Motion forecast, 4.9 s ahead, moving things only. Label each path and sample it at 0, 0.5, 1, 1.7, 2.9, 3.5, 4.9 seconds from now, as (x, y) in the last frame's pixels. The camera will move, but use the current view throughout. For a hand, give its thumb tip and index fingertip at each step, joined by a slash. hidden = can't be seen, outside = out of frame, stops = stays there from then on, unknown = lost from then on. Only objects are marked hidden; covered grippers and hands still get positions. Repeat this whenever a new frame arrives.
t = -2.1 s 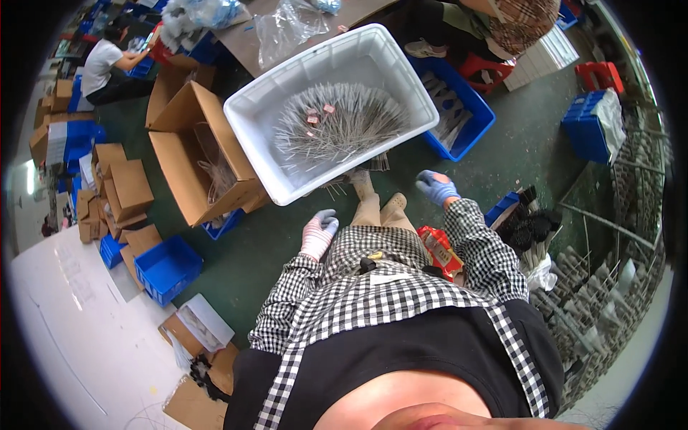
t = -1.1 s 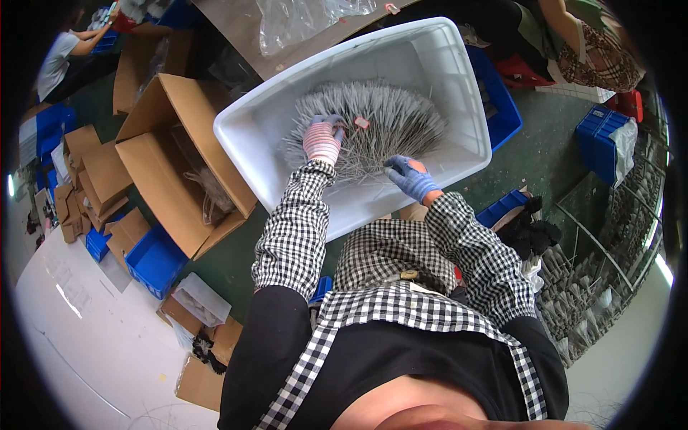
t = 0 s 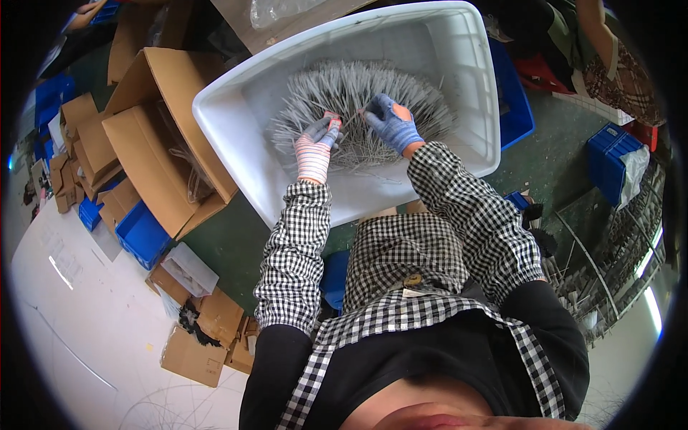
red-bordered label sticker: (363, 112) (362, 130) (361, 137) (358, 144) (297, 296) (323, 283) (303, 304)
red-bordered label sticker: (332, 116) (350, 130) (349, 141) (348, 147) (288, 306) (310, 293) (288, 311)
red-bordered label sticker: (324, 121) (324, 121) (324, 121) (324, 121) (314, 169) (293, 262) (304, 266)
left hand: (337, 126)/(334, 120) (348, 131)/(347, 125) (357, 146)/(351, 138) (339, 165)/(332, 149) (311, 172)/(311, 168) (336, 182)/(334, 179) (345, 206)/(337, 203)
right hand: (366, 114)/(373, 109) (367, 131)/(371, 117) (364, 141)/(364, 127) (362, 147)/(364, 143) (335, 174)/(335, 157) (296, 261)/(305, 241) (435, 142)/(433, 136)

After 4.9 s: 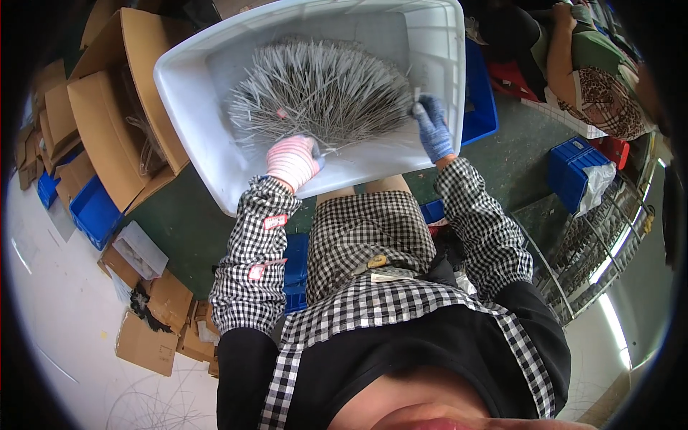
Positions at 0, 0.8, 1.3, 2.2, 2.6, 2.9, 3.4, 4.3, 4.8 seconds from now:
bunch of thin wire brushes: (320, 92) (320, 92) (325, 98) (339, 96) (346, 94) (344, 98) (349, 92) (350, 82) (347, 76)
red-bordered label sticker: (274, 263) (271, 249) (277, 224) (279, 201) (259, 196) (255, 210) (257, 205) (278, 207) (273, 240)
red-bordered label sticker: (256, 273) (261, 265) (266, 242) (264, 216) (244, 213) (240, 225) (240, 217) (266, 221) (262, 254)
red-bordered label sticker: (275, 221) (254, 216) (258, 197) (263, 169) (237, 171) (237, 183) (239, 181) (255, 192) (240, 223)
left hand: (321, 160)/(312, 157) (271, 144)/(271, 159) (272, 126)/(274, 132) (307, 95)/(276, 97) (297, 94)/(277, 88) (294, 106)/(272, 95) (306, 105)/(306, 101) (299, 102)/(307, 91) (293, 121)/(299, 111)
right hand: (418, 105)/(416, 101) (420, 109)/(407, 112) (411, 116)/(404, 123) (416, 104)/(409, 114) (423, 107)/(411, 112) (425, 110)/(405, 112) (424, 95)/(399, 98) (412, 86)/(386, 89) (400, 97)/(375, 97)

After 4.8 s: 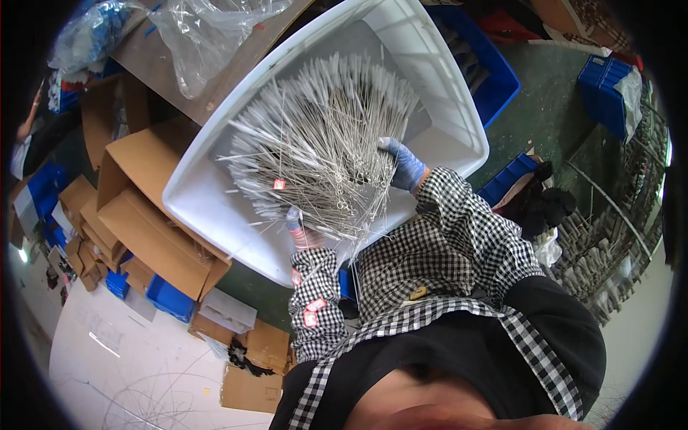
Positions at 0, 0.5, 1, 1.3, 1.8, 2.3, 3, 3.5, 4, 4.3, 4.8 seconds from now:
white plastic tub: (328, 145) (328, 145) (328, 145) (328, 145) (337, 155) (331, 156) (500, 172) (579, 193) (600, 161) (578, 146) (459, 125)
bunch of thin wire brushes: (320, 145) (327, 159) (311, 150) (342, 140) (342, 140) (346, 170) (503, 186) (566, 186) (590, 165) (575, 153) (479, 145)
red-bordered label sticker: (316, 305) (295, 298) (300, 297) (309, 307) (302, 338) (266, 338) (349, 265) (533, 141) (551, 132) (513, 182) (358, 280)
red-bordered label sticker: (311, 318) (297, 284) (296, 311) (304, 319) (299, 350) (265, 351) (331, 281) (518, 137) (539, 132) (499, 196) (351, 298)
red-bordered label sticker: (296, 278) (289, 268) (279, 274) (288, 281) (277, 319) (243, 324) (337, 226) (559, 105) (567, 93) (520, 132) (325, 271)
left hand: (295, 206)/(301, 182) (287, 195)/(306, 176) (290, 208)/(291, 194) (309, 211)/(307, 211) (242, 260)/(226, 258) (242, 264)/(238, 259) (436, 154)/(393, 127) (600, 124)/(585, 107) (607, 101)/(591, 82) (569, 101)/(544, 84) (342, 204)/(321, 204)
right hand: (381, 138)/(360, 142) (369, 136)/(345, 140) (364, 124)/(369, 116) (457, 113)/(448, 93) (478, 84)/(490, 65) (464, 117)/(469, 109) (566, 215)/(561, 205) (580, 232)/(571, 231) (603, 228)/(594, 227) (609, 192)/(603, 187) (581, 110)/(575, 112)

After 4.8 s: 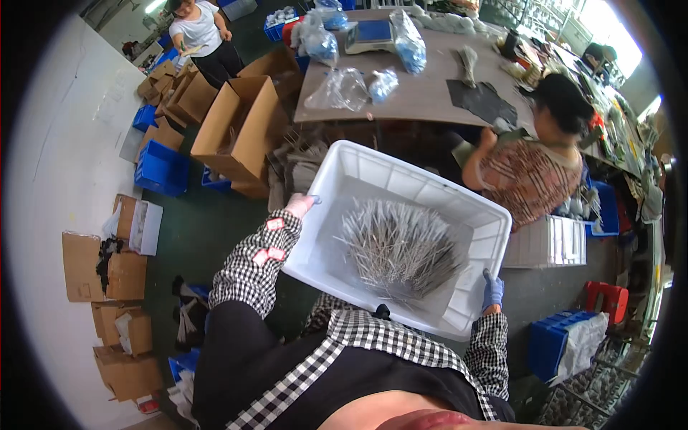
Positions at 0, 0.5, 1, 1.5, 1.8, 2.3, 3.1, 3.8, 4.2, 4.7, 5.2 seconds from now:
white plastic tub: (396, 239) (324, 188) (320, 190) (325, 189) (325, 187) (326, 187) (330, 189) stops
bunch of thin wire brushes: (398, 249) (332, 200) (338, 210) (345, 210) stops
red-bordered label sticker: (276, 254) (250, 218) (200, 146) (204, 141) (200, 144) (194, 152) (204, 198) (207, 204) (206, 207) (207, 209) (198, 191)
red-bordered label sticker: (261, 257) (241, 222) (191, 155) (194, 149) (191, 152) (184, 161) (191, 202) (196, 210) (195, 213) (195, 215) (188, 198)
red-bordered label sticker: (275, 225) (244, 200) (191, 126) (196, 121) (193, 125) (186, 132) (203, 174) (206, 181) (204, 184) (204, 186) (193, 168)
left hand: (320, 199)/(311, 201) (270, 176)/(267, 185) (206, 83)/(210, 89) (213, 81)/(218, 87) (211, 85)/(216, 90) (208, 91)/(212, 96) (241, 141)/(244, 144) (241, 146)/(245, 149) (240, 148)/(243, 151) (238, 149)/(241, 152) (219, 124)/(225, 129)
right hand: (486, 269)/(485, 275) (407, 209)/(414, 215) (405, 216)/(414, 223) (411, 218)/(419, 224) (409, 217)/(416, 222) (413, 216)/(419, 223) stops

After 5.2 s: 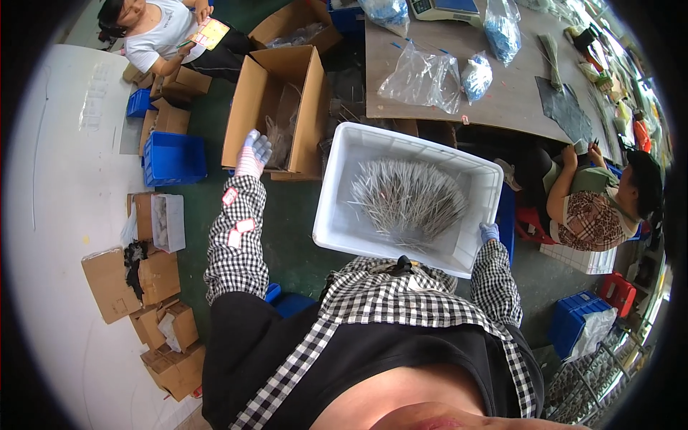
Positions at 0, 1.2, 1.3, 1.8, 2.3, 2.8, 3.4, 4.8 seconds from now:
white plastic tub: (409, 200) (402, 202) (424, 202) (411, 204) (420, 198) (481, 228) (567, 296) (631, 290)
bunch of thin wire brushes: (407, 199) (401, 201) (423, 201) (413, 199) (420, 198) (480, 228) (567, 298) (631, 288)
red-bordered label sticker: (245, 226) (205, 203) (230, 198) (284, 244) (256, 219) (308, 199) (534, 205) (644, 241)
red-bordered label sticker: (234, 238) (197, 220) (222, 214) (272, 251) (243, 223) (292, 199) (532, 194) (646, 234)
red-bordered label sticker: (230, 197) (185, 178) (212, 169) (278, 220) (262, 194) (325, 169) (552, 192) (649, 245)
yellow sheet of label stickers: (211, 34) (186, 112) (214, 97) (328, 163) (322, 157) (402, 148) (585, 224) (650, 274)
left hand: (253, 132)/(261, 133) (191, 107)/(199, 105) (225, 102)/(229, 100) (318, 183)/(314, 176) (316, 166)/(315, 161) (394, 163)/(392, 153) (577, 222)/(579, 212) (647, 264)/(646, 264)
right hand: (479, 223)/(488, 225) (476, 224)/(482, 224) (497, 233)/(501, 232) (481, 223)/(485, 223) (473, 214)/(476, 220) (508, 267)/(505, 274) (527, 350)/(520, 353) (591, 314)/(586, 312)

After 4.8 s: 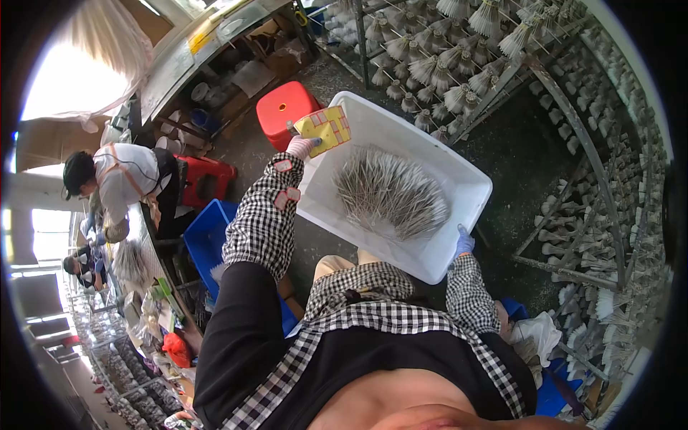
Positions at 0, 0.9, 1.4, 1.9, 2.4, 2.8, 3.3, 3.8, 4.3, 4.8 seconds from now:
white plastic tub: (392, 188) (400, 179) (378, 162) hidden hidden hidden hidden (422, 209) stops
bunch of thin wire brushes: (390, 193) (397, 193) (354, 181) hidden hidden hidden hidden (304, 220) (304, 220) hidden
red-bordered label sticker: (292, 193) (208, 304) (182, 326) (188, 318) (183, 308) (180, 300) (199, 313) (187, 276) (182, 198) (135, 122)
red-bordered label sticker: (281, 201) (202, 315) (181, 338) (191, 331) (186, 318) (182, 305) (202, 324) (180, 283) (172, 202) (189, 164)
red-bordered label sticker: (283, 166) (189, 279) (165, 313) (171, 316) (170, 314) (171, 311) (186, 315) (180, 256) (183, 162) (201, 122)
yellow sheet of label stickers: (324, 130) (140, 198) (104, 261) (105, 268) (115, 287) (120, 294) (127, 298) (119, 276) stops
left hand: (313, 143)/(312, 138) (196, 210)/(198, 197) (153, 261)/(154, 252) (148, 277)/(149, 278) (151, 285)/(154, 287) (159, 299)/(163, 301) (168, 294)/(173, 304) (184, 220)/(189, 218) (196, 120)/(202, 115) (221, 84)/(224, 82)
right hand: (456, 221)/(455, 224) (458, 175)/(474, 164) (336, 153)/(335, 138) (277, 132)/(275, 125) (253, 140)/(252, 135) (254, 154)/(257, 150) (242, 173)/(244, 168) (235, 200)/(239, 191) (142, 178)/(146, 171) (135, 122)/(139, 117)

